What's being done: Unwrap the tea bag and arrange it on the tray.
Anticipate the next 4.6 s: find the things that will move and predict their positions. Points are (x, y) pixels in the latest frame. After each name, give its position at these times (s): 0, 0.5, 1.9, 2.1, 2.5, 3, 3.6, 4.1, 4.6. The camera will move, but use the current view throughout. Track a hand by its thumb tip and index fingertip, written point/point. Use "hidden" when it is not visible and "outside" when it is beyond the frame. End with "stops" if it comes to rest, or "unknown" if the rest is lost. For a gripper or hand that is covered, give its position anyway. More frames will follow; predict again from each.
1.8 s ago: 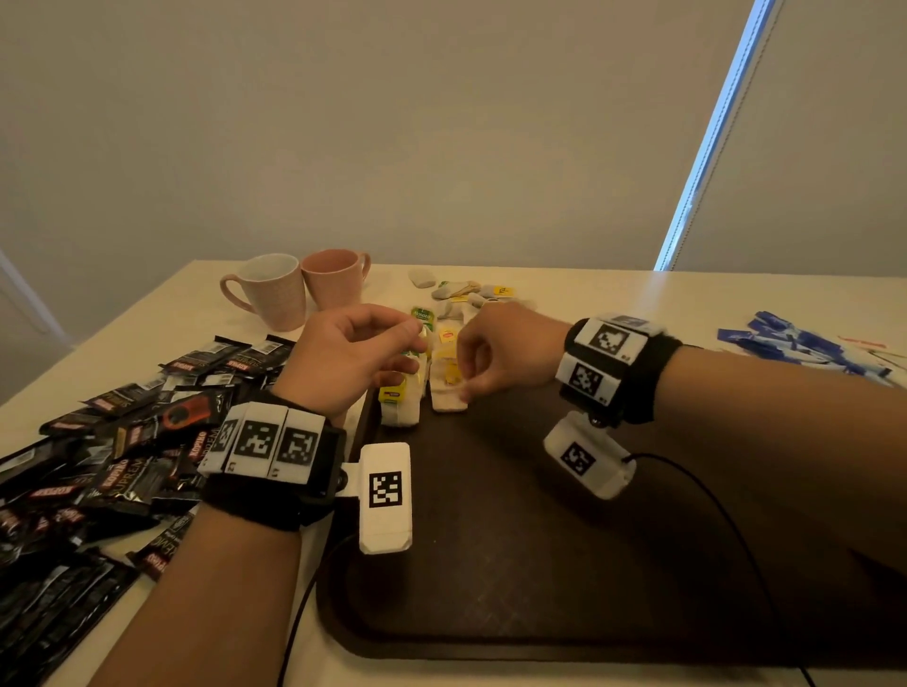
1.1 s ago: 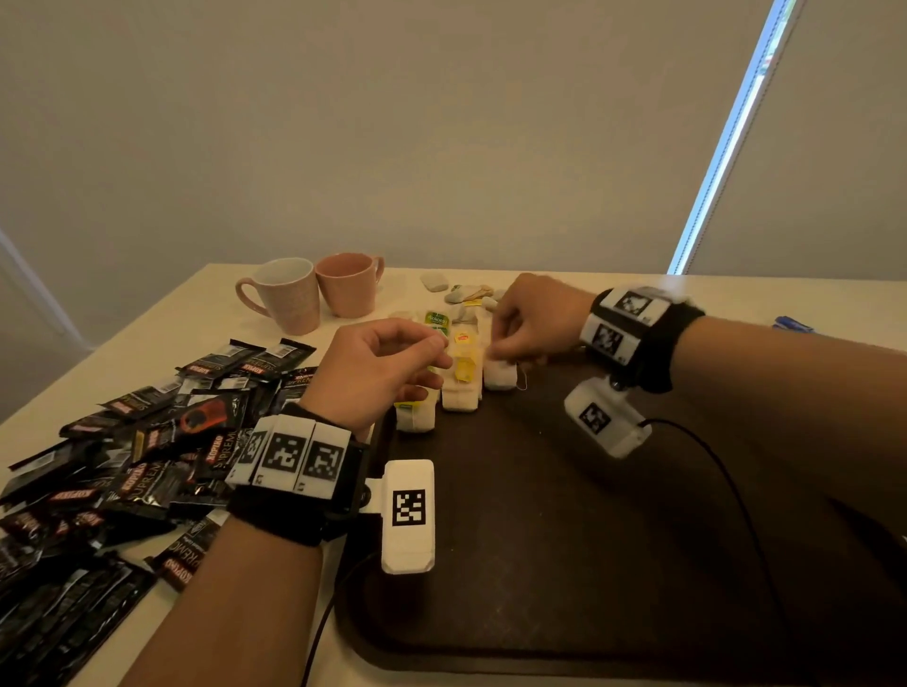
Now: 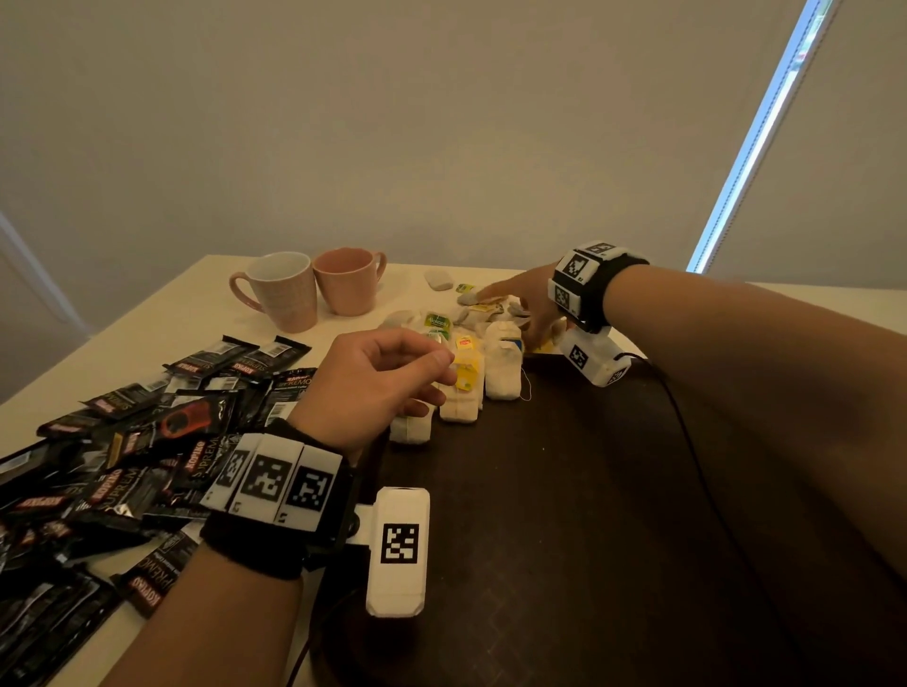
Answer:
bunch of tea bags: (507, 307) (562, 303) hidden hidden hidden hidden (431, 432) (446, 463) (360, 392)
tea bag with yellow printed tag: hidden hidden hidden hidden hidden hidden (426, 326) (438, 288) (466, 410)
left hand: (443, 354)/(451, 358) (443, 352)/(450, 355) (484, 417)/(500, 414) (482, 424)/(496, 427) (468, 409)/(480, 366) (503, 381)/(515, 345) (449, 327)/(470, 325) (464, 352)/(488, 340) (397, 318)/(422, 304)
right hand: (529, 346)/(484, 296) (550, 320)/(547, 304) (475, 282)/(460, 252) (477, 274)/(462, 243) (490, 262)/(473, 230) (464, 354)/(452, 328) (460, 358)/(459, 312) (464, 280)/(461, 278) (467, 390)/(476, 389)

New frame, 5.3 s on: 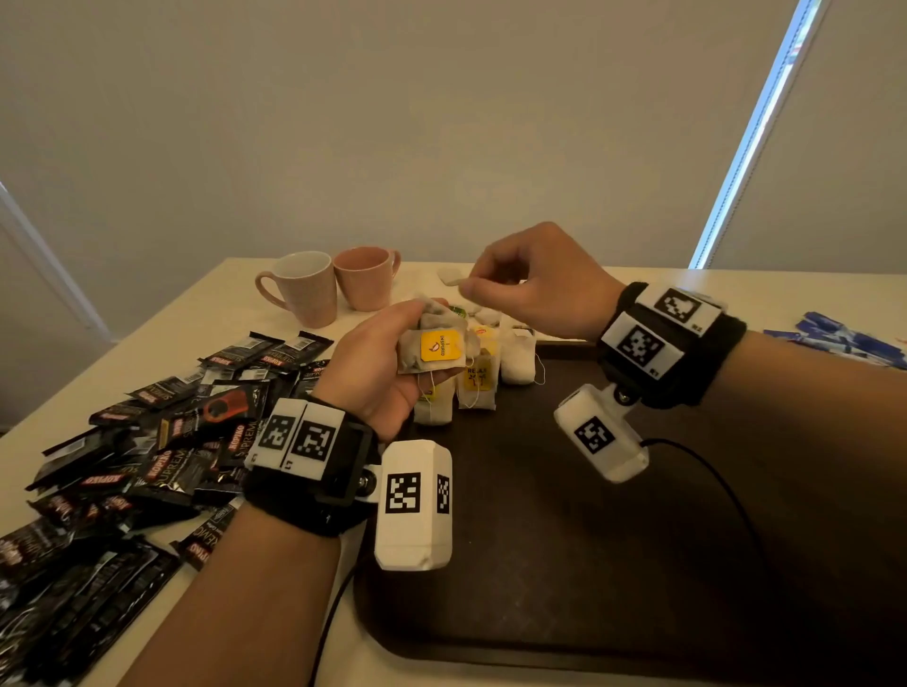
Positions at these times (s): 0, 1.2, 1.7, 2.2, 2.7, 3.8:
bunch of tea bags: (435, 340) (424, 318) (431, 312) (446, 314) (437, 314) (449, 343)
tea bag with yellow logo tag: hidden (513, 289) (518, 317) (476, 392) stops
tea bag with green-yellow tag: hidden hidden (498, 417) (474, 441) (469, 449) (474, 452)
left hand: (427, 297)/(451, 304) (414, 331)/(426, 292) (462, 328)/(458, 287) (469, 333)/(475, 289) (463, 329)/(464, 289) (450, 330)/(469, 307)
right hand: (458, 284)/(467, 294) (528, 277)/(531, 270) (522, 307)/(524, 301) (472, 379)/(478, 372) (464, 402)/(474, 369) (480, 358)/(473, 344)

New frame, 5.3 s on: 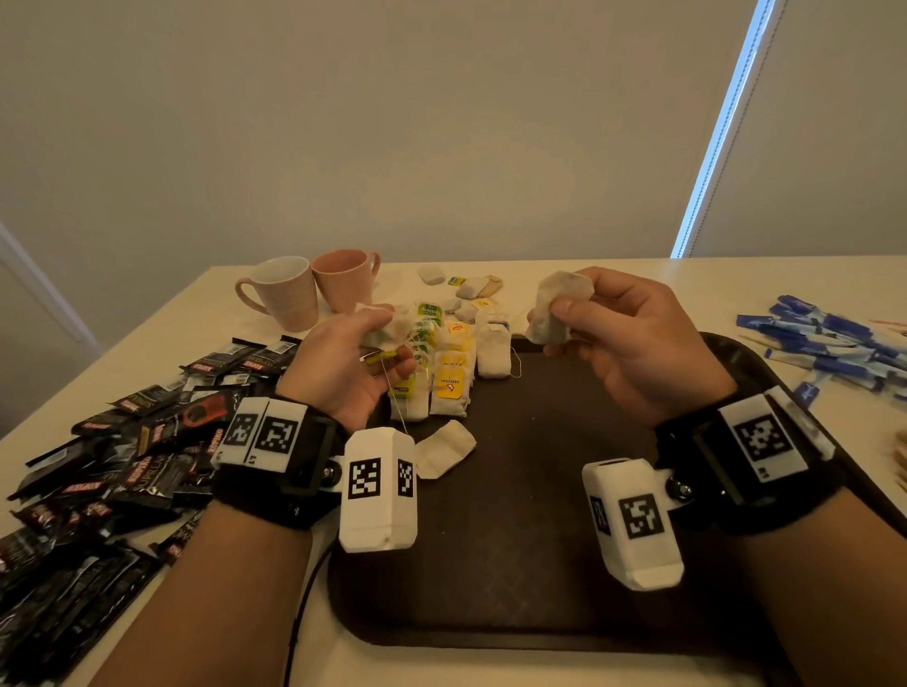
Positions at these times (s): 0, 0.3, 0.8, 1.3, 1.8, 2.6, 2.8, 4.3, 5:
bunch of tea bags: (383, 330) (403, 350) hidden hidden hidden hidden hidden hidden hidden
tea bag with green-yellow tag: (557, 307) (551, 316) (534, 340) (519, 328) (495, 337) (497, 268) (497, 264) (497, 349) (502, 399)
tea bag with green-yellow tag: (444, 449) (448, 449) (455, 450) (458, 449) (464, 448) hidden hidden (442, 525) (456, 546)
tea bag with yellow TEA tag: hidden hidden (430, 330) (443, 319) (428, 308) (397, 254) (397, 248) (399, 324) (411, 365)
left hand: (394, 310)/(401, 309) (433, 308)/(418, 327) (462, 348)/(480, 344) (495, 319)/(502, 325) (487, 309)/(495, 312) (467, 248)/(464, 253) (467, 245)/(464, 248) (473, 333)/(470, 333) (476, 371)/(476, 374)
right hand: (554, 301)/(544, 295) (546, 312)/(532, 306) (526, 339)/(515, 331) (509, 329)/(528, 329) (498, 346)/(497, 324) (483, 390)/(475, 392) (485, 414)/(467, 410) (522, 329)/(503, 331) (504, 320)/(493, 318)

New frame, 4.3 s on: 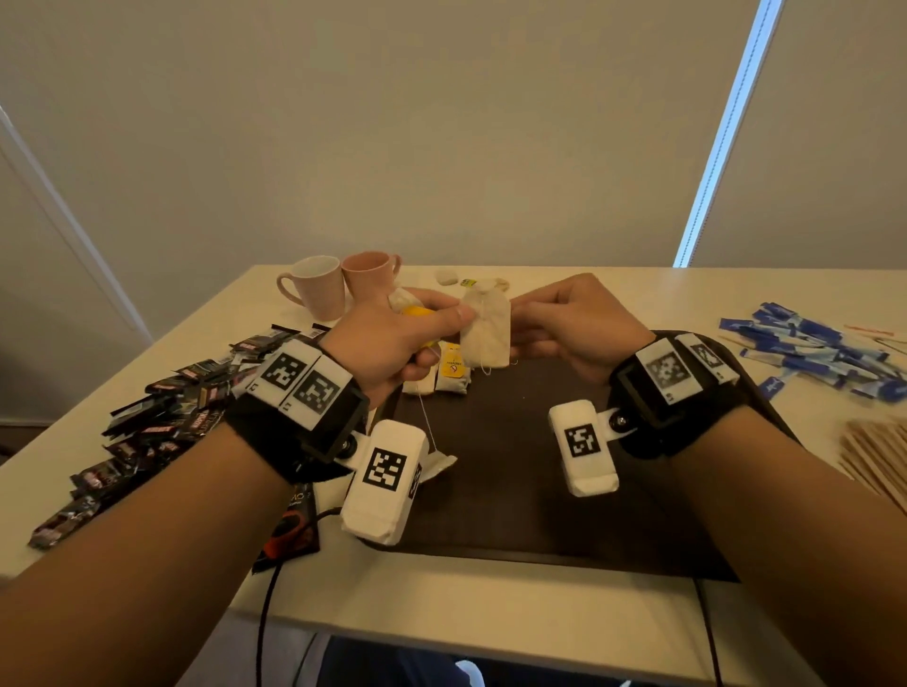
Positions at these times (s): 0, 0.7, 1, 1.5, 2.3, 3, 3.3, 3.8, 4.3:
tea bag with green-yellow tag: (486, 327) (485, 364) (478, 361) (440, 364) (408, 384) stops
tea bag with green-yellow tag: (437, 463) (447, 483) (444, 482) (428, 467) (426, 462) (426, 465) (430, 459) (528, 399) (538, 389)
tea bag with yellow TEA tag: (410, 305) (418, 339) (410, 340) (361, 340) (348, 333) (369, 322) (387, 338) stops
left hand: (467, 314)/(465, 314) (469, 345)/(470, 349) (457, 340)/(465, 345) (408, 332)/(419, 339) (396, 327)/(404, 334) (408, 312)/(421, 327) (407, 306)/(427, 325) (391, 308)/(428, 333) (393, 300)/(423, 323)
right hand: (510, 315)/(495, 317) (489, 302)/(482, 301) (488, 349)/(476, 322) (440, 352)/(444, 349) (407, 377)/(423, 370) (467, 446)/(426, 422) (441, 451)/(435, 454) (529, 392)/(519, 393) (542, 381)/(524, 376)

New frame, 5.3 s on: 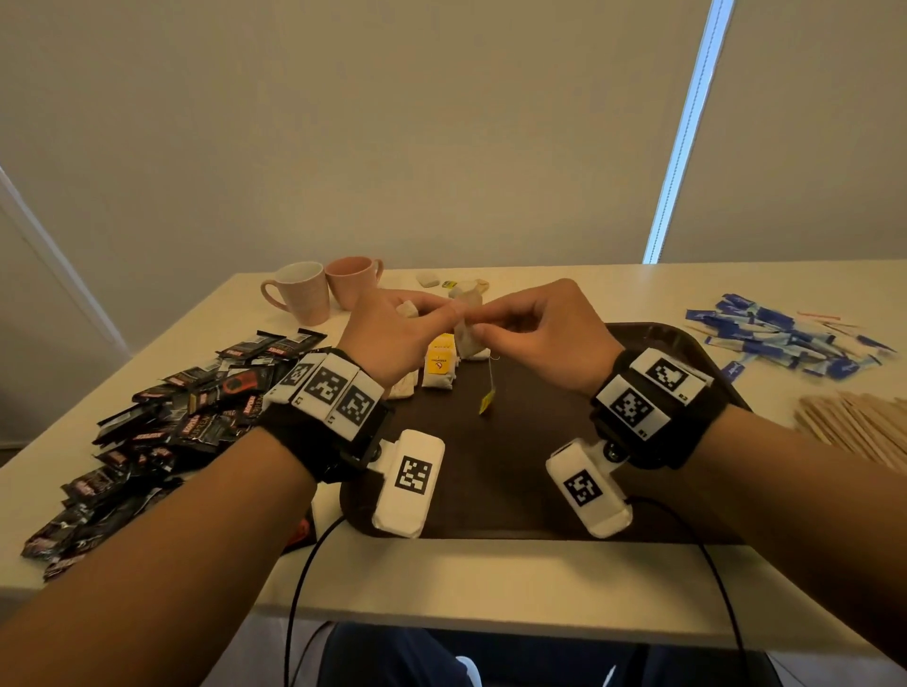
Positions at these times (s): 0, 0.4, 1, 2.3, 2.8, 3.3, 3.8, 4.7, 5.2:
tea bag with green-yellow tag: (469, 323) (469, 303) (470, 286) (471, 372) (445, 359) (395, 384) (388, 391) (393, 392) (396, 392)
tea bag with yellow TEA tag: (407, 309) (401, 292) (395, 271) (408, 349) (368, 314) (361, 327) (353, 340) (430, 347) (440, 349)
left hand: (457, 300)/(462, 304) (449, 277)/(454, 286) (449, 263)/(457, 277) (453, 350)/(460, 358) (408, 301)/(412, 315) (386, 298)/(396, 319) (349, 293)/(388, 319) (430, 326)/(435, 333) (425, 335)/(418, 328)
right hand: (473, 328)/(462, 316) (474, 359)/(468, 362) (474, 412)/(455, 410) (471, 335)/(460, 327) (445, 352)/(447, 352) (389, 364)/(396, 363) (382, 394)/(390, 380) (440, 322)/(428, 316) (450, 350)/(451, 344)

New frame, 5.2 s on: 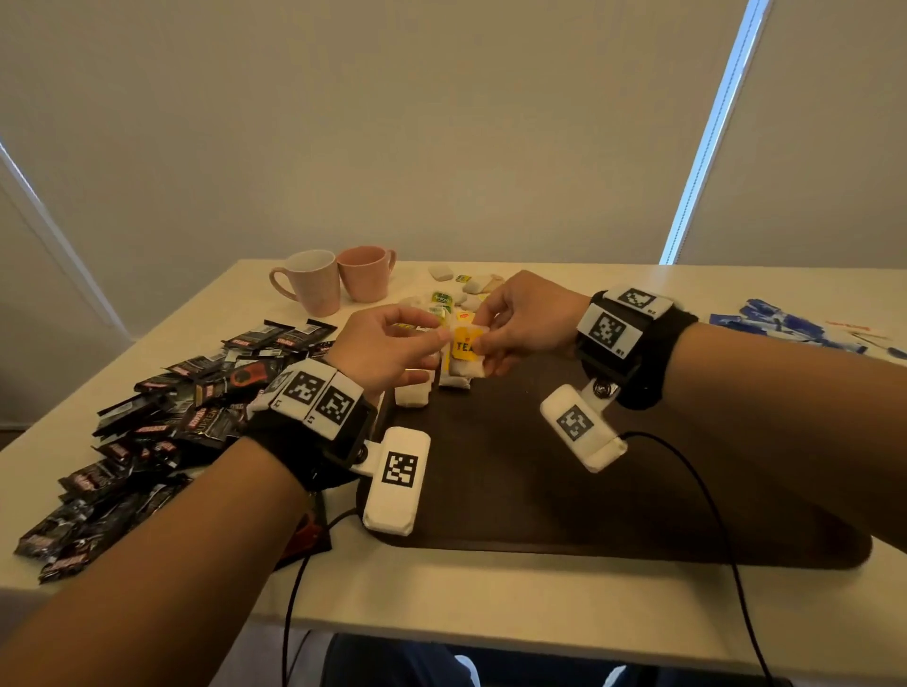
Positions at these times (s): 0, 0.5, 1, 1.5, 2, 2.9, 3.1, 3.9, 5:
tea bag with yellow TEA tag: (466, 348) (449, 370) (448, 375) (449, 376) (449, 376) (449, 376) (449, 376) (449, 376) hidden
small bunch of tea bags: (483, 285) (483, 285) (483, 285) (483, 285) (483, 285) (483, 285) (483, 285) (483, 291) (498, 335)
left hand: (449, 333)/(441, 324) (426, 322)/(423, 320) (423, 323)/(423, 318) (430, 323)/(429, 319) (434, 325)/(433, 321) (442, 315)/(442, 312) (452, 307)/(452, 304) (462, 309)/(462, 309) (502, 289)/(510, 313)
right hand: (474, 349)/(474, 342) (459, 370)/(467, 365) (452, 358)/(472, 362) (480, 351)/(477, 351) (478, 347)/(476, 344) (478, 358)/(495, 362) (533, 306)/(535, 309) (485, 302)/(470, 289) (472, 341)/(459, 329)

